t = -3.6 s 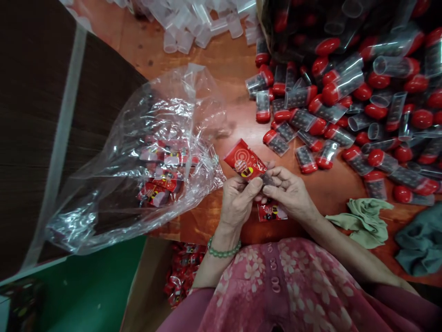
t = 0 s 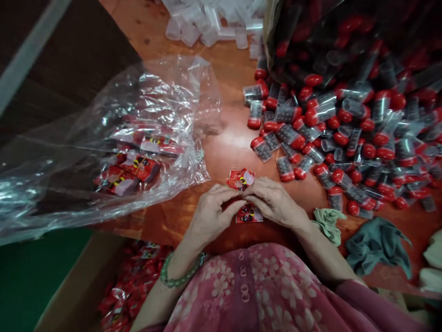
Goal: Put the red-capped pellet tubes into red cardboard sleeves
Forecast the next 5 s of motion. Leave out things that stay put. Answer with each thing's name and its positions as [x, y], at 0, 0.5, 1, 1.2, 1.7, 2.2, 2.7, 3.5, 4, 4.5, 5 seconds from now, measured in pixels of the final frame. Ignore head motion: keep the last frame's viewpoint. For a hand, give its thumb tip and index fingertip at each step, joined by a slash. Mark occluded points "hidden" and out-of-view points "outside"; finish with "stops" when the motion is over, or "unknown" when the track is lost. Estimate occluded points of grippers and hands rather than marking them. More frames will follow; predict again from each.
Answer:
red-capped pellet tube: [261, 148] [261, 148] [259, 151] [262, 148] [243, 199] [243, 205] [240, 205] [229, 200] [216, 196] [217, 192] [214, 206]
red printed sleeve: [239, 191] [238, 204] [231, 187] [224, 191] [221, 201] [226, 208] [224, 210] [204, 197] [196, 185] [207, 184] [208, 202]
left hand: [245, 202]/[248, 198] [248, 214]/[241, 219] [227, 186]/[229, 188] [228, 192]/[223, 193] [231, 203]/[226, 202] [236, 210]/[231, 209] [235, 213]/[238, 208] [221, 205]/[224, 199] [207, 191]/[217, 186] [210, 190]/[224, 187] [216, 211]/[230, 210]
right hand: [245, 199]/[242, 201] [242, 211]/[241, 213] [259, 159]/[261, 147] [262, 156]/[261, 146] [252, 204]/[235, 196] [248, 208]/[237, 207] [241, 209]/[233, 210] [230, 205]/[225, 194] [224, 210]/[219, 190] [223, 201]/[225, 186] [220, 220]/[224, 208]

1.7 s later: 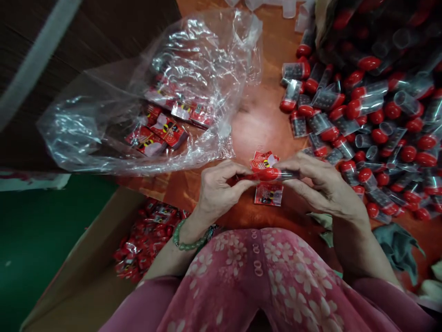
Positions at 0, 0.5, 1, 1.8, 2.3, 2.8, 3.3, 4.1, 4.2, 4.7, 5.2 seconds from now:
red-capped pellet tube: [280, 174] [271, 184] [268, 183] [261, 175] [248, 170] [250, 166] [245, 178] hidden hidden hidden hidden
red printed sleeve: [249, 176] [248, 185] [247, 187] [236, 168] [229, 156] [238, 157] [238, 174] hidden hidden hidden hidden
red printed sleeve: hidden hidden hidden hidden hidden hidden hidden [262, 166] [262, 166] [266, 165] [261, 177]
left hand: [259, 179]/[254, 178] [260, 188]/[255, 186] [258, 191]/[261, 187] [255, 177]/[253, 174] [243, 162]/[248, 161] [247, 161]/[254, 163] [251, 182]/[258, 186] [169, 218]/[158, 209] [193, 201]/[187, 191] [280, 173]/[267, 173] [272, 177]/[263, 186]
right hand: [288, 181]/[270, 171] [276, 187]/[263, 185] [269, 187]/[258, 188] [259, 181]/[254, 170] [250, 185]/[247, 166] [254, 175]/[254, 163] [249, 192]/[252, 183] [268, 158]/[267, 155] [268, 157]/[268, 159] [274, 165]/[271, 168] [275, 177]/[273, 177]

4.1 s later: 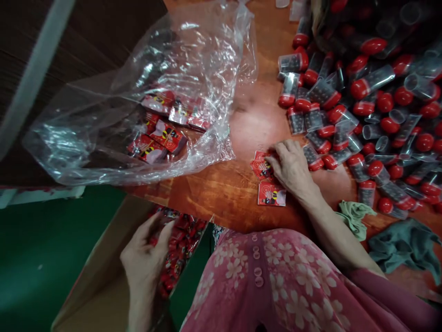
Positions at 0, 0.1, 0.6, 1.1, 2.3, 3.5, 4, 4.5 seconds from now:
red-capped pellet tube: [312, 157] [312, 157] [312, 157] [312, 157] [303, 169] [283, 170] [288, 175] [270, 180]
red printed sleeve: [263, 166] [263, 166] [268, 164] [263, 176] [261, 179] [260, 181] [262, 187] [257, 192]
left hand: [174, 223]/[164, 214] [195, 206]/[189, 195] [281, 172]/[268, 173] [273, 177]/[265, 186] [255, 182]/[264, 175] [256, 186]/[262, 181] [256, 192]/[260, 185] [257, 197]/[262, 185]
right hand: [269, 156]/[268, 153] [269, 155]/[269, 157] [275, 164]/[272, 167] [276, 177]/[275, 176] [313, 171]/[307, 156] [282, 169]/[286, 175] [281, 177]/[291, 181] [267, 175]/[278, 176]

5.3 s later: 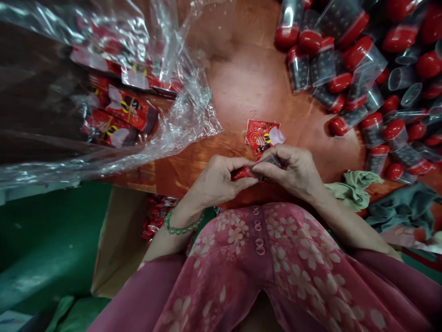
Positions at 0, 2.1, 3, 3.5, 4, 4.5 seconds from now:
red-capped pellet tube: [262, 166] [248, 149] [249, 139] [183, 190] hidden hidden
red printed sleeve: [243, 172] [212, 129] [237, 131] [178, 190] hidden hidden
left hand: [259, 180]/[262, 175] [238, 147]/[251, 140] [264, 138]/[270, 142] [205, 194]/[215, 184] unknown
right hand: [254, 165]/[261, 169] [259, 156]/[251, 147] [258, 157]/[258, 151] [241, 190]/[242, 179] [267, 132]/[269, 126] [266, 130]/[270, 137]

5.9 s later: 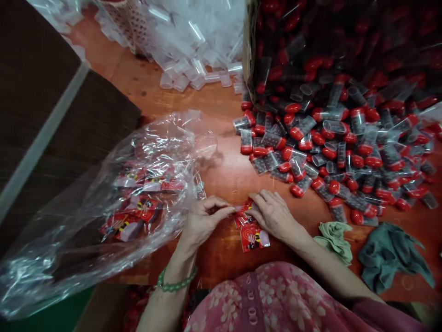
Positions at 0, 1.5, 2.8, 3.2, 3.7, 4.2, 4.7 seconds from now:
red-capped pellet tube: hidden [253, 225] [243, 223] [244, 220] [236, 218] [231, 214] [231, 210]
red printed sleeve: [238, 209] [239, 229] [223, 229] [223, 220] [218, 209] [211, 203] [213, 194]
left hand: [234, 208]/[230, 211] [245, 233]/[240, 233] [226, 231]/[238, 225] [234, 230]/[237, 221] [234, 221]/[232, 216] [223, 219]/[225, 207] [222, 208]/[223, 203]
right hand: [249, 209]/[250, 198] [256, 234]/[241, 229] [241, 231]/[235, 229] [240, 227]/[237, 223] [236, 223]/[235, 214] [235, 220]/[231, 215] [235, 217]/[232, 215]

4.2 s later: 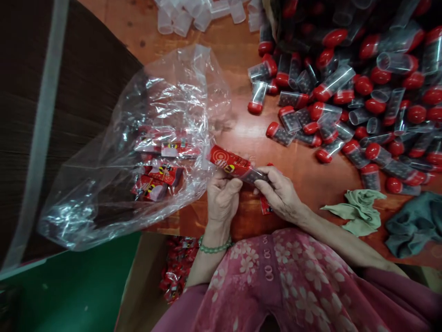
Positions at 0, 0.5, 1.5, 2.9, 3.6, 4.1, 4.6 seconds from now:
red-capped pellet tube: [251, 174] [252, 171] [251, 166] [256, 168] [226, 216] hidden hidden
red printed sleeve: [230, 162] [231, 154] [238, 152] [247, 159] [220, 215] hidden hidden
left hand: [245, 177]/[245, 167] [243, 166]/[243, 164] [248, 159]/[257, 159] [255, 159]/[267, 159] [232, 220]/[238, 210] [183, 272]/[173, 243] [267, 209]/[263, 207]
right hand: [256, 181]/[251, 176] [256, 178]/[251, 177] [256, 174]/[252, 174] [260, 181]/[260, 169] [240, 244]/[242, 223] [272, 177]/[267, 164] [271, 171]/[268, 169]

